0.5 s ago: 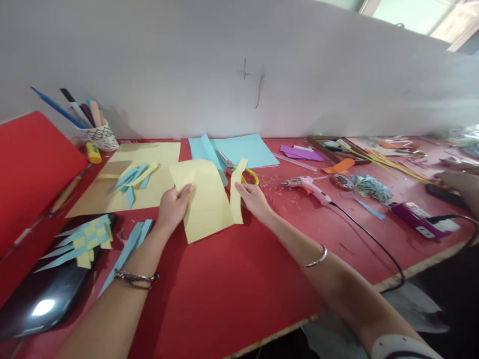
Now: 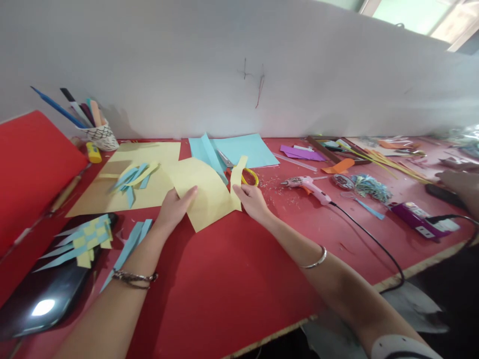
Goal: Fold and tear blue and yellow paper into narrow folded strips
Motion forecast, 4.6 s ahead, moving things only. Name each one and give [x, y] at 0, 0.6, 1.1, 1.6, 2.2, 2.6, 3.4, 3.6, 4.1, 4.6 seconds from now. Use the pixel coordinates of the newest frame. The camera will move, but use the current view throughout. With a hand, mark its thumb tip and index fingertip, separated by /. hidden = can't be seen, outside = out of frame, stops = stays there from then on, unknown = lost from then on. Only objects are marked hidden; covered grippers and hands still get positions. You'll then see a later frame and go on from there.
yellow paper sheet: [201, 189] [196, 186] [192, 185] [199, 187] [222, 196] [202, 216] stops
narrow yellow paper strip: [236, 183] [233, 179] [236, 175] [244, 168] [263, 179] [226, 188] [240, 278] [233, 266] [232, 255] [229, 254]
left hand: [196, 186]/[194, 190] [191, 184]/[188, 195] [185, 182]/[184, 193] [199, 186]/[193, 200] [231, 202]/[228, 193] [190, 223]/[169, 233] [220, 286]/[209, 293] [218, 275]/[220, 265] [214, 261]/[217, 265] [210, 258]/[213, 268]
right hand: [233, 184]/[246, 198] [231, 185]/[242, 197] [235, 182]/[243, 199] [244, 176]/[243, 180] [282, 192]/[268, 195] [272, 210]/[252, 211] [293, 231]/[275, 229] [289, 231]/[274, 230] [263, 255]/[251, 254] [244, 254]/[244, 261]

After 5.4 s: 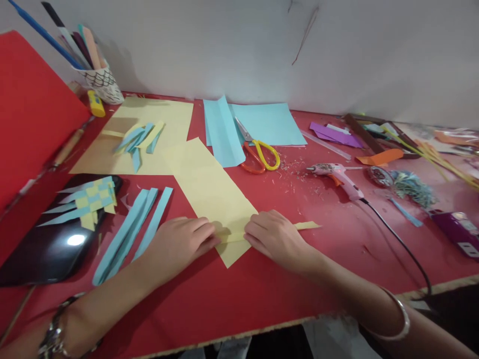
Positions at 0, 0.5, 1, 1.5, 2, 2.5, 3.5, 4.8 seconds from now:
narrow yellow paper strip: [234, 237] [227, 237] [223, 242] [218, 243] [218, 241] [225, 241] [241, 239] [244, 233]
left hand: [221, 234]/[205, 240] [204, 239]/[198, 239] [198, 246]/[186, 246] [194, 242]/[179, 250] [192, 240]/[178, 251] [173, 245]/[173, 248] [217, 281]/[225, 246] [218, 279]/[223, 244]
right hand: [246, 232]/[252, 239] [246, 231]/[251, 238] [236, 241]/[242, 243] [219, 239]/[229, 245] [219, 236]/[231, 241] [218, 238]/[229, 239] [249, 240]/[250, 244] [265, 225]/[275, 233]

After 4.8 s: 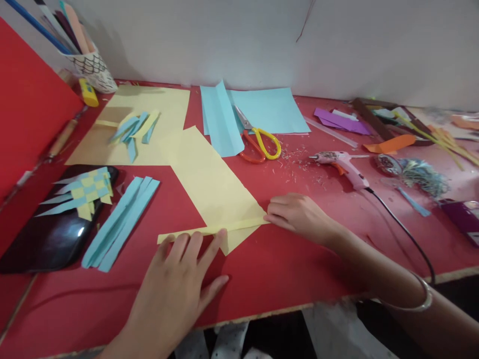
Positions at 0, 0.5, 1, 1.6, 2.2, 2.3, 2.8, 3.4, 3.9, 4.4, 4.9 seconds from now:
narrow yellow paper strip: [242, 223] [227, 234] [224, 233] [218, 234] [219, 234] [220, 235] [219, 237] [224, 235] [224, 235] [232, 233] [238, 204]
left hand: [216, 267]/[221, 234] [238, 234]/[238, 239] [242, 228]/[231, 236] [228, 225]/[218, 238] [186, 237]/[187, 237] [180, 238]/[183, 236] [175, 237]/[181, 236] [94, 202]/[59, 169] [112, 193]/[92, 161] [223, 236]/[228, 237] [231, 219]/[233, 204]
right hand: [264, 215]/[275, 223] [258, 233]/[258, 235] [279, 220]/[286, 228] [280, 219]/[289, 228] [287, 218]/[295, 227] [291, 217]/[297, 227] [216, 297]/[212, 244] [243, 278]/[233, 237] [243, 274]/[232, 236] [246, 235]/[241, 243] [244, 201]/[251, 212]

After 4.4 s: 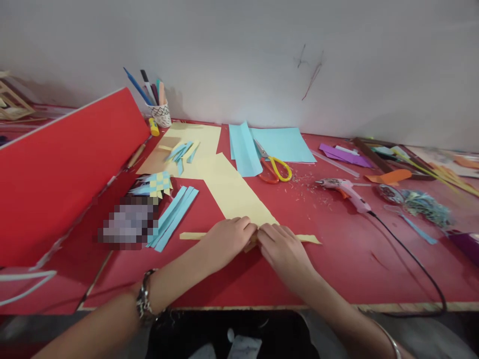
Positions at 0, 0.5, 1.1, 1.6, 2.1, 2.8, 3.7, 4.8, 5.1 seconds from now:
narrow yellow paper strip: [251, 236] [258, 212] [249, 223] [253, 225] [247, 220] [238, 214] [234, 225] [258, 227] [238, 222]
left hand: [245, 237]/[248, 239] [252, 223]/[254, 212] [244, 224]/[239, 239] [252, 224]/[244, 233] [245, 220]/[236, 231] [234, 215]/[226, 223] [253, 220]/[247, 229] [171, 226]/[169, 240] [236, 242]/[241, 219]
right hand: [264, 238]/[259, 245] [264, 209]/[269, 218] [254, 222]/[255, 230] [261, 227]/[264, 233] [274, 220]/[278, 225] [325, 193]/[328, 202] [263, 225]/[278, 238] [317, 224]/[341, 237] [294, 236]/[297, 250]

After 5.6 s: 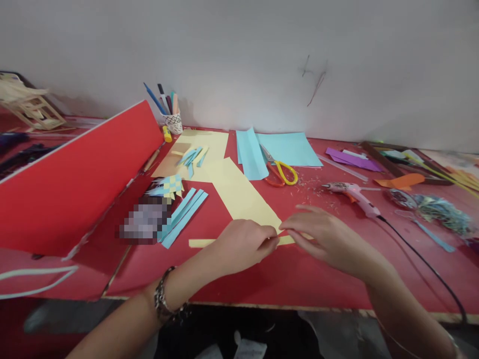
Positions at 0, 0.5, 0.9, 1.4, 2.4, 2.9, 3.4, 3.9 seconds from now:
narrow yellow paper strip: [259, 241] [262, 247] [254, 239] [239, 239] [277, 228] [266, 236] [262, 238] [255, 237]
left hand: [274, 239]/[264, 253] [277, 244]/[274, 266] [249, 238]/[244, 257] [256, 241]/[255, 251] [214, 217]/[217, 222] [260, 233]/[249, 248] [247, 233]/[237, 254] [254, 234]/[242, 250]
right hand: [293, 230]/[285, 238] [297, 242]/[300, 254] [336, 226]/[340, 235] [271, 241]/[277, 253] [312, 236]/[317, 250] [282, 233]/[273, 233] [311, 235]/[314, 246] [281, 236]/[281, 246]

